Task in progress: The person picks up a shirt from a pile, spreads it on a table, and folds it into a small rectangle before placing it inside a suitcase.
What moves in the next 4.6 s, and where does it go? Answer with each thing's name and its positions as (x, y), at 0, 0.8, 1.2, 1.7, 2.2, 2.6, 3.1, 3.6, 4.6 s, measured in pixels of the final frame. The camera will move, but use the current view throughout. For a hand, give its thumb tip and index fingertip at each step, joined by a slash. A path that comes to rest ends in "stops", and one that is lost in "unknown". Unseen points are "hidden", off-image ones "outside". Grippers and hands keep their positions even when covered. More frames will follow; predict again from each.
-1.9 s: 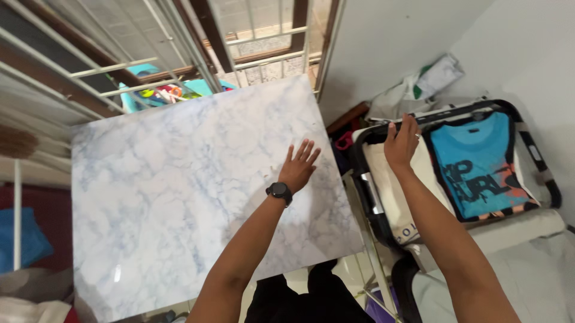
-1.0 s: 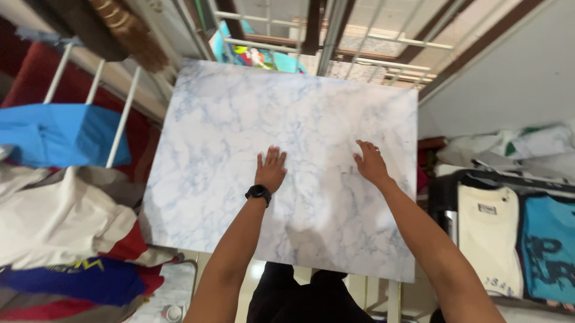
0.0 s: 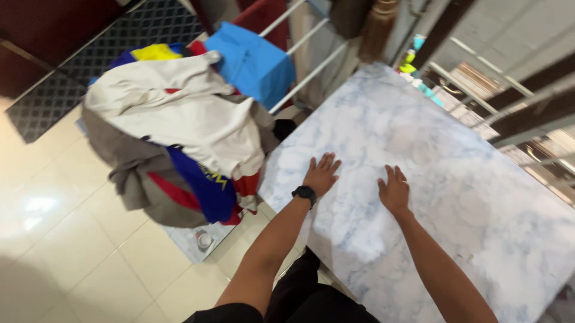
white T-shirt with red stripes: (180, 112) (180, 112) (213, 125) (217, 121) (261, 131) (298, 134) (338, 153) (380, 189) (405, 206)
left hand: (335, 178)/(338, 161) (234, 157)/(220, 142) (224, 160)/(221, 153) (263, 151)/(261, 143) (278, 152)/(268, 130) (303, 153)/(297, 138) (362, 164)/(356, 139) (411, 202)/(417, 188) (440, 161)/(437, 156)
right hand: (379, 179)/(387, 164) (279, 159)/(277, 141) (254, 170)/(248, 155) (273, 156)/(271, 130) (312, 139)/(308, 133) (375, 136)/(374, 127) (450, 165)/(448, 164) (530, 214)/(535, 212) (414, 223)/(438, 215)

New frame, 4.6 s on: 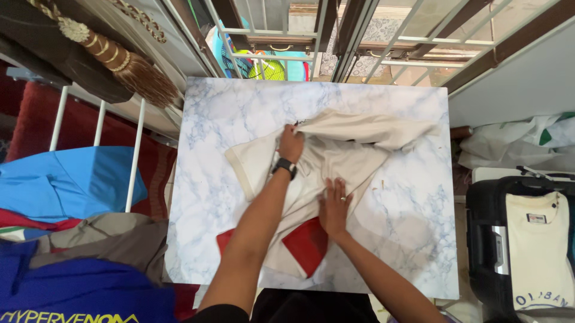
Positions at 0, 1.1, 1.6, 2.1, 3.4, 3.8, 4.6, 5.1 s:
white T-shirt with red stripes: (316, 175) (306, 155) (312, 159) (312, 164) (315, 172) (317, 171) (318, 169) (317, 163)
left hand: (300, 131)/(295, 128) (255, 143)/(252, 126) (261, 149)/(248, 136) (246, 162)/(225, 141) (271, 166)/(251, 141) (271, 168)/(251, 141) (270, 166)/(250, 141) (258, 137)/(252, 121)
right hand: (320, 199)/(329, 180) (337, 161)/(348, 146) (357, 161)/(369, 145) (361, 182)/(367, 162) (376, 165)/(388, 150) (403, 154)/(409, 152) (383, 146)/(400, 124) (381, 158)/(396, 142)

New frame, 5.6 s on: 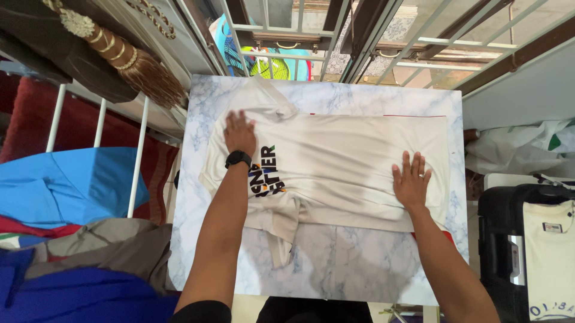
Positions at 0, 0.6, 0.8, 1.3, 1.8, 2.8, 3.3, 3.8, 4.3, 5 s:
white T-shirt with red stripes: (328, 168) (329, 167) (327, 167) (328, 168) (325, 173) (327, 180) (326, 183) (325, 204) (325, 207) (326, 198)
left hand: (256, 120)/(247, 108) (264, 120)/(261, 107) (260, 112)/(251, 100) (274, 141)/(256, 127) (270, 165)/(252, 151) (265, 183)/(248, 166) (267, 243)/(271, 234) (260, 272)/(253, 271) (240, 193)/(232, 176) (240, 177)/(231, 162)
right hand: (394, 168)/(407, 153) (394, 167)/(407, 152) (393, 169)/(407, 154) (388, 168)/(406, 153) (387, 168)/(405, 151) (344, 233)/(348, 219) (363, 233)/(353, 228) (358, 270)/(354, 269) (409, 198)/(420, 187) (411, 188)/(425, 171)

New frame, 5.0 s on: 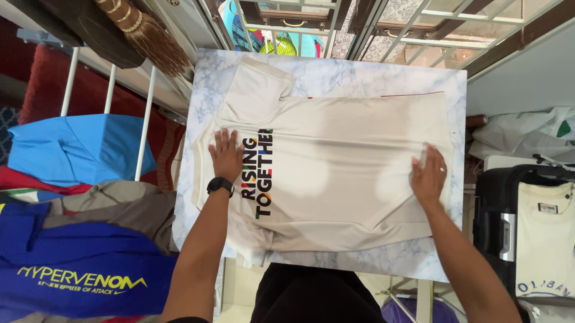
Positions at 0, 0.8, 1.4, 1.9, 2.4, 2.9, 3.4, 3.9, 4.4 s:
white T-shirt with red stripes: (325, 170) (328, 171) (329, 169) (328, 171) (328, 169) (325, 167) (328, 164) (335, 144) (331, 151)
left hand: (242, 147)/(234, 131) (269, 156)/(270, 138) (312, 207)/(321, 187) (280, 136)/(275, 118) (266, 111)/(262, 105) (268, 92)/(263, 77) (263, 78)/(266, 59) (252, 44)/(252, 39) (246, 68)/(247, 63)
right hand: (410, 162)/(425, 146) (424, 186)/(427, 171) (374, 136)/(383, 119) (398, 136)/(409, 121) (396, 125)/(409, 110) (398, 106)/(405, 83) (416, 105)/(416, 91) (438, 86)/(442, 84) (447, 100)/(449, 97)

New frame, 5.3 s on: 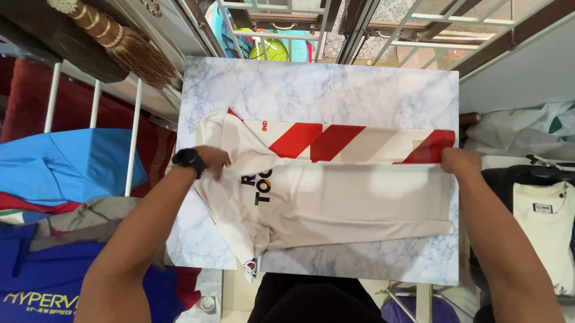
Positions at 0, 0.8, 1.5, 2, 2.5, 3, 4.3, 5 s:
white T-shirt with red stripes: (325, 184) (325, 181) (328, 179) (325, 176) (326, 166) (326, 156) (314, 157) (310, 156)
left hand: (215, 181)/(227, 164) (231, 122)/(225, 119) (218, 129)/(208, 132) (206, 119)/(204, 121) (206, 109)/(203, 109) (211, 95)/(209, 89) (213, 163)/(215, 158) (221, 160)/(220, 159)
right hand: (451, 162)/(449, 161) (422, 148)/(426, 143) (416, 139)/(424, 134) (392, 141)/(412, 124) (393, 122)/(411, 108) (395, 115)/(413, 102) (260, 145)/(239, 136) (264, 168)/(253, 163)

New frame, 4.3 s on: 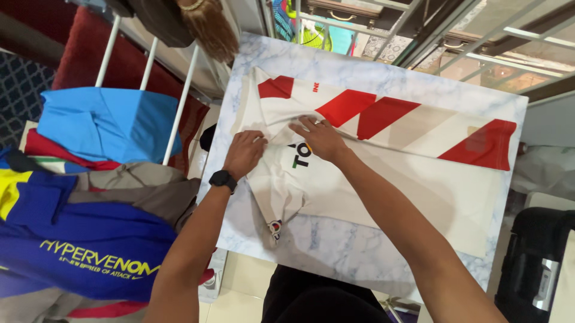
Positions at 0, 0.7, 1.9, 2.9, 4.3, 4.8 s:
left hand: (263, 148)/(265, 144) (268, 147)/(268, 145) (262, 90)/(256, 91) (262, 84)/(258, 75) (286, 144)/(286, 139) (285, 98)/(275, 79)
right hand: (311, 139)/(292, 125) (311, 163)/(300, 156) (370, 134)/(371, 124) (451, 144)/(471, 137) (337, 148)/(332, 141) (337, 117)/(343, 99)

